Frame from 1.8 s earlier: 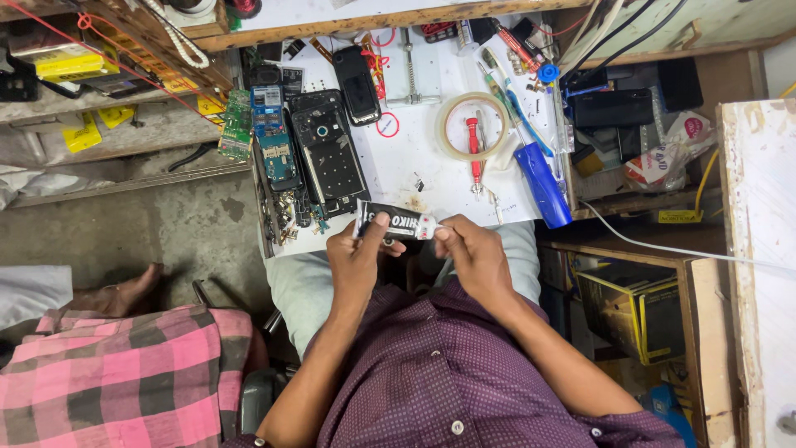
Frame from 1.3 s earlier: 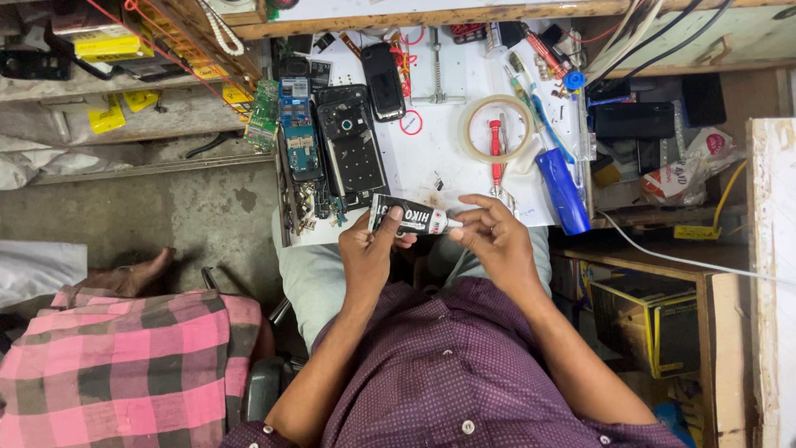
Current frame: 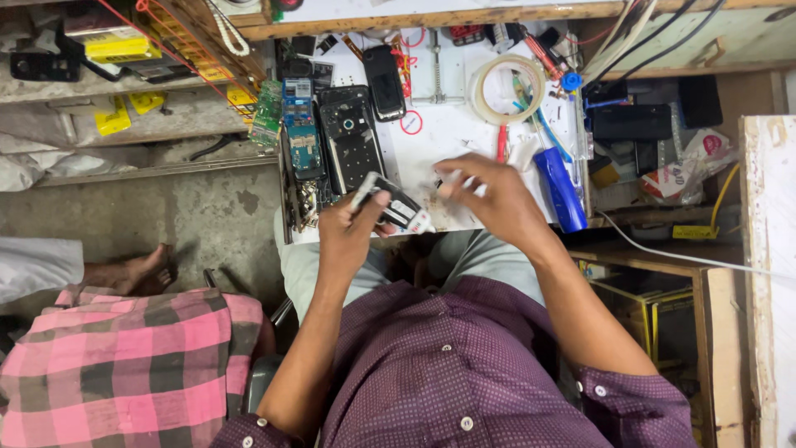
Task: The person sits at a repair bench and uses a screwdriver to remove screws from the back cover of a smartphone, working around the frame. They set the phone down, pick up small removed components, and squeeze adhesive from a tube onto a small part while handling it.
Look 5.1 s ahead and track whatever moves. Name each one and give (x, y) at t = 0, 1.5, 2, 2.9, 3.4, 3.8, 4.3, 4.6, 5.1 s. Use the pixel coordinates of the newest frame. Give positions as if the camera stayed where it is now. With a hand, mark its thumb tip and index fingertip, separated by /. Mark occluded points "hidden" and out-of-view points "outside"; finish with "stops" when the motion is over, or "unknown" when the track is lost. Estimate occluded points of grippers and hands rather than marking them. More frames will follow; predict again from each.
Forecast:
black and white adhesive tube: (393, 205) (496, 210) (534, 226) (537, 196) (527, 198) (538, 191) (534, 180) (529, 177) (521, 179)
small black phone component: hidden (428, 194) (404, 188) (435, 192) (437, 175) (435, 175) (436, 176) (435, 177) (431, 172)
left hand: (383, 196)/(388, 194) (430, 210)/(430, 205) (402, 198)/(406, 198) (434, 206)/(428, 192) (431, 186)/(431, 185) (427, 184)/(429, 175) (428, 186)/(426, 171) (426, 184)/(428, 171) (419, 185)/(418, 171)
right hand: (446, 194)/(441, 169) (474, 212)/(479, 196) (501, 224)/(511, 206) (524, 193)/(527, 170) (509, 192)/(512, 175) (522, 185)/(535, 155) (532, 189)/(545, 174) (568, 198)/(548, 163) (516, 186)/(519, 159)

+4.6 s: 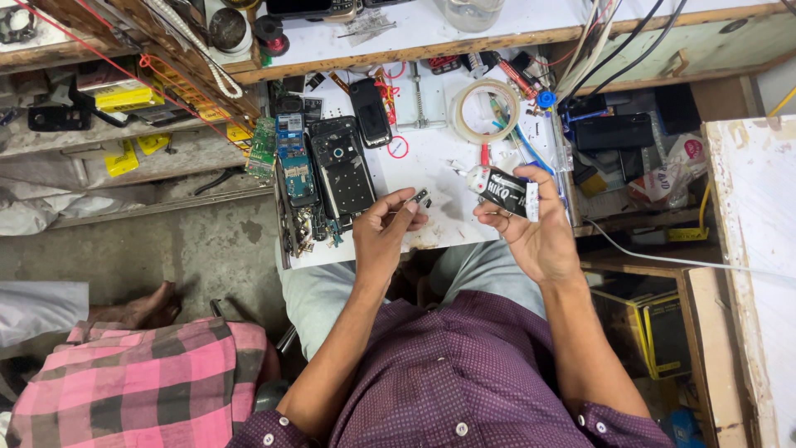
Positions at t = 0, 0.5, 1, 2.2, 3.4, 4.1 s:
black and white adhesive tube: (505, 192) (501, 194) (479, 214) (462, 220) (459, 219) (466, 217)
left hand: (412, 204)/(414, 192) (405, 205)/(404, 193) (403, 208)/(404, 206) (415, 212)/(413, 212) stops
right hand: (541, 209)/(523, 177) (496, 201)/(499, 176) (466, 220)/(472, 193) (454, 219)/(458, 201) stops

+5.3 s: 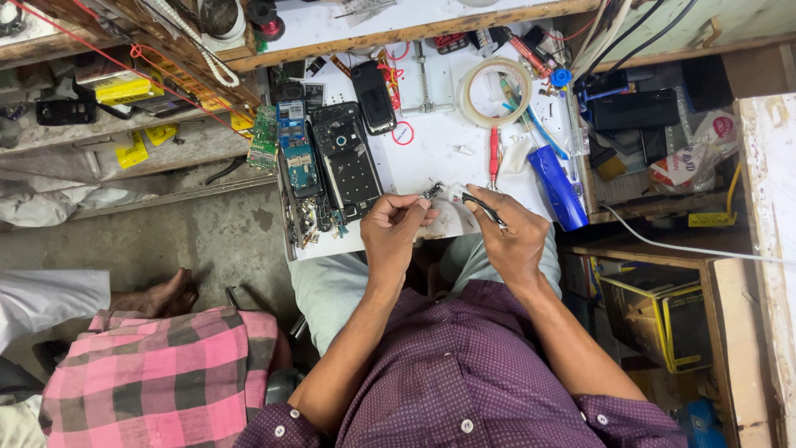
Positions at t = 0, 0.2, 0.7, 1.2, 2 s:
black and white adhesive tube: (478, 204) (479, 203) (478, 203) (511, 186) (479, 211)
small black phone component: (433, 190) (433, 190) (432, 189) (430, 189) (410, 192)
left hand: (422, 201)/(421, 202) (422, 202)/(421, 201) (422, 201)/(419, 201) (418, 200)/(417, 199) (398, 190)/(400, 183)
right hand: (471, 204)/(475, 186) (473, 202)/(476, 184) (471, 202)/(475, 184) (496, 188)/(508, 171) (469, 213)/(474, 198)

